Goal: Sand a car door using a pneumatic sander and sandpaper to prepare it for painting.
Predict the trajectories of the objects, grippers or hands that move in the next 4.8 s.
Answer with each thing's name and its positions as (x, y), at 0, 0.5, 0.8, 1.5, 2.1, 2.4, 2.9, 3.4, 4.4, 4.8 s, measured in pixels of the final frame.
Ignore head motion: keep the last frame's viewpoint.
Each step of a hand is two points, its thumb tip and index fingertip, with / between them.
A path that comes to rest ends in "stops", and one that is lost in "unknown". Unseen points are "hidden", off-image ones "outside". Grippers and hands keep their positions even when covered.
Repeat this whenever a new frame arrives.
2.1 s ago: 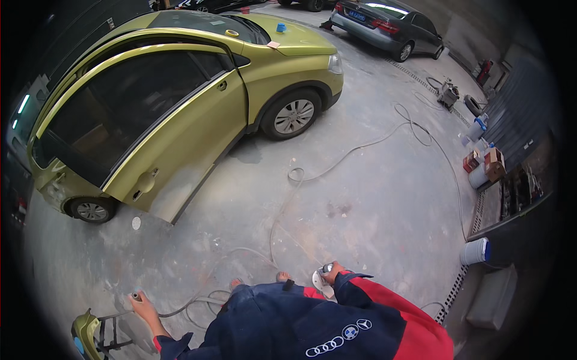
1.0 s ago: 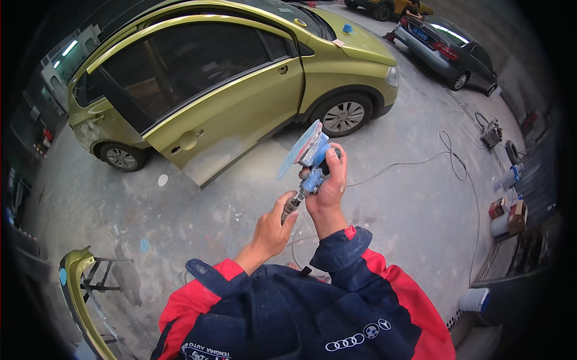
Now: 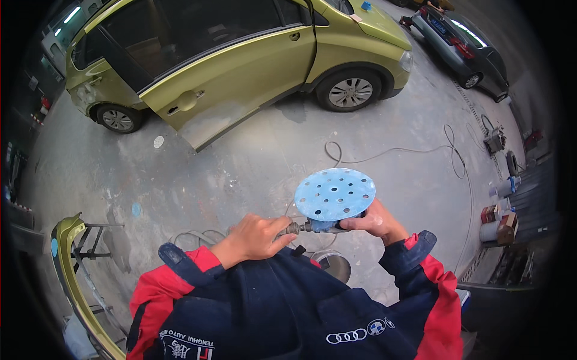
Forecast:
blue and black pneumatic sander: (326, 223) (305, 269) (301, 270) (307, 256) (340, 172) (340, 177) (332, 185) (311, 197) (300, 190) (297, 191)
blue perforated sanding disc with white back: (334, 193) (342, 246) (341, 244) (329, 220) (321, 160) (315, 173) (313, 176) (249, 157) (279, 178) (283, 179)
grey air hose with metal coupler: (289, 229) (285, 269) (282, 269) (285, 255) (304, 210) (298, 229) (311, 234) (314, 249) (304, 253) (368, 218)
left hand: (293, 232)/(285, 223) (291, 277)/(284, 264) (292, 276)/(289, 268) (298, 262)/(298, 245) (295, 212)/(291, 194) (310, 208)/(303, 169) (302, 192)/(309, 178) (227, 160)/(238, 160) (269, 189)/(274, 180) (270, 194)/(276, 186)
right hand: (341, 223)/(335, 194) (346, 264)/(332, 232) (342, 264)/(319, 238) (332, 250)/(331, 215) (337, 170)/(332, 162) (333, 184)/(340, 158) (323, 196)/(337, 169) (303, 209)/(319, 180) (289, 202)/(312, 178) (287, 202)/(309, 180)

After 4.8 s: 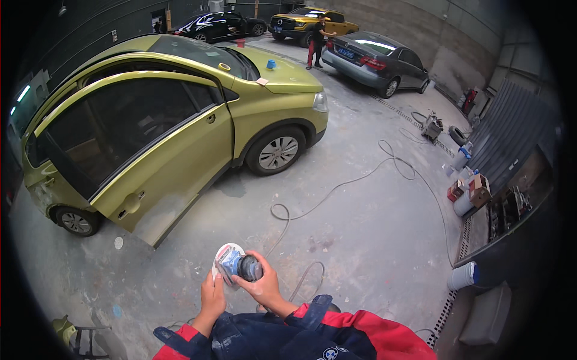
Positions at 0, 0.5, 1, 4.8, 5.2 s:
blue and black pneumatic sander: (240, 265) (247, 270) (300, 283) (289, 298) (296, 298)
blue perforated sanding disc with white back: (225, 258) (236, 274) (293, 280) (292, 291) (297, 292)
grey air hose with metal coupler: (311, 267) (314, 272) (328, 271) (316, 264) (331, 273)
left hand: (218, 273)/(223, 265) (211, 262)/(209, 247) outside unknown
right hand: (234, 277)/(247, 253) (242, 281)/(254, 259) (294, 290)/(303, 277) (302, 310)/(303, 294) (297, 307)/(298, 292)

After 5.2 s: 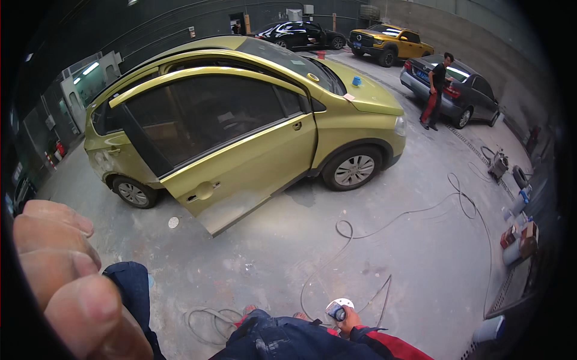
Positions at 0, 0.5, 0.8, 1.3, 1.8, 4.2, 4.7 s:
blue and black pneumatic sander: (337, 312) (336, 303) (325, 279) (266, 242) (214, 243) (272, 230) (258, 231)
blue perforated sanding disc with white back: (340, 306) (338, 297) (320, 275) (255, 244) (205, 244) (266, 228) (252, 228)
grey air hose with metal coupler: (377, 293) (377, 289) (363, 295) (268, 283) (202, 284) (256, 245) (244, 246)
right hand: (336, 321)/(341, 307) (334, 313)/(344, 300) (323, 287)/(333, 273) (262, 253)/(273, 235) (211, 242)/(222, 235) (271, 230)/(277, 231) (258, 230)/(261, 231)

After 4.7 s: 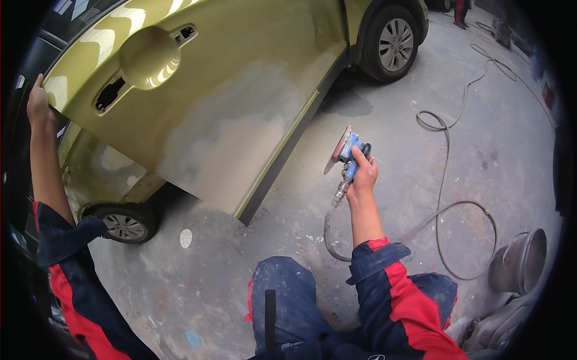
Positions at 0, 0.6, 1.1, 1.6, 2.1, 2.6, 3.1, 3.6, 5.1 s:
blue and black pneumatic sander: (352, 149) (337, 184) (339, 163) (343, 200) (342, 218) (336, 209) (313, 211) (314, 209) (302, 210)
blue perforated sanding disc with white back: (337, 150) (334, 158) (325, 164) (332, 176) (328, 204) (277, 215) (299, 198) (298, 205) (290, 209)
grey air hose with metal coupler: (335, 202) (332, 213) (325, 210) (333, 227) (332, 250) (342, 254) (319, 253) (321, 256) (375, 259)
right hand: (355, 147)/(358, 148) (351, 164)/(344, 160) (344, 160)/(350, 157) (356, 176)/(344, 165) (347, 205)/(335, 199) (343, 206)/(336, 197) (309, 218)/(323, 200) (309, 217)/(323, 198) (296, 219)/(307, 199)

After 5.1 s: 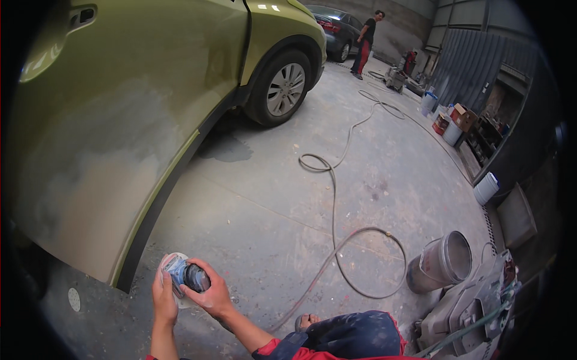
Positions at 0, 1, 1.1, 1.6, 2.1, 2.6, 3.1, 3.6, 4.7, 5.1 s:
blue and black pneumatic sander: (187, 274) (198, 273) (188, 277) (188, 275) (192, 271) (193, 271) (192, 268) (205, 267) (171, 275) (119, 327)
blue perforated sanding disc with white back: (172, 274) (175, 268) (169, 267) (175, 277) (178, 275) (179, 282) (180, 281) (189, 271) (146, 269) (97, 326)
grey air hose with metal coupler: (288, 314) (231, 322) (224, 326) (225, 325) (231, 322) (220, 320) (216, 317) (218, 311) (148, 333) outside
left hand: (162, 269)/(170, 257) (160, 264)/(172, 260) (156, 266)/(167, 261) (160, 268)/(175, 264) (161, 270)/(178, 262) (168, 271)/(176, 256) (177, 269)/(171, 253) (184, 274)/(195, 271) unknown
right hand: (183, 285)/(189, 261) (194, 285)/(201, 258) (185, 289)/(191, 262) (187, 286)/(193, 259) (191, 286)/(197, 260) (188, 283)/(194, 258) (184, 284)/(196, 255) (194, 278)/(206, 256) (167, 276)/(181, 271) (112, 333)/(129, 319)

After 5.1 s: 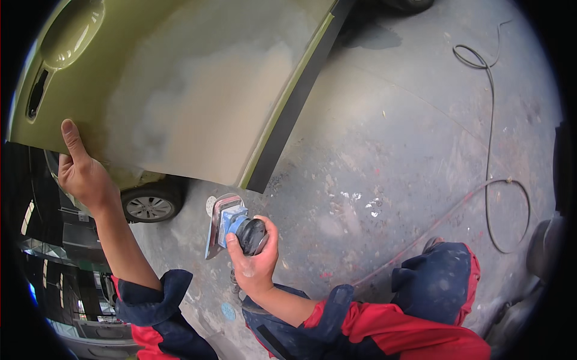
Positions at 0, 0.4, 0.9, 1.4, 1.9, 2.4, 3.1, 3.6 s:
blue and black pneumatic sander: (240, 229) (247, 214) (242, 204) (244, 199) (257, 169) (255, 173) (260, 161) (280, 110)
blue perforated sanding disc with white back: (215, 229) (223, 216) (216, 209) (218, 204) (231, 175) (229, 180) (234, 167) (255, 119)
grey air hose with metal coupler: (237, 286) (238, 276) (233, 272) (235, 268) (241, 243) (241, 246) (247, 235) (263, 181)
left hand: (71, 122)/(85, 123) (68, 123)/(82, 119) (63, 128)/(79, 129) (65, 126)/(80, 126) (62, 128)/(78, 129) (63, 130)/(75, 129) (64, 131)/(75, 129) (61, 136)/(72, 132)
right hand: (230, 235)/(255, 219) (240, 217)/(263, 206) (234, 206)/(256, 196) (238, 201)/(260, 194) (253, 167)/(270, 165) (251, 172)/(271, 170) (256, 157)/(278, 157) (283, 102)/(294, 110)

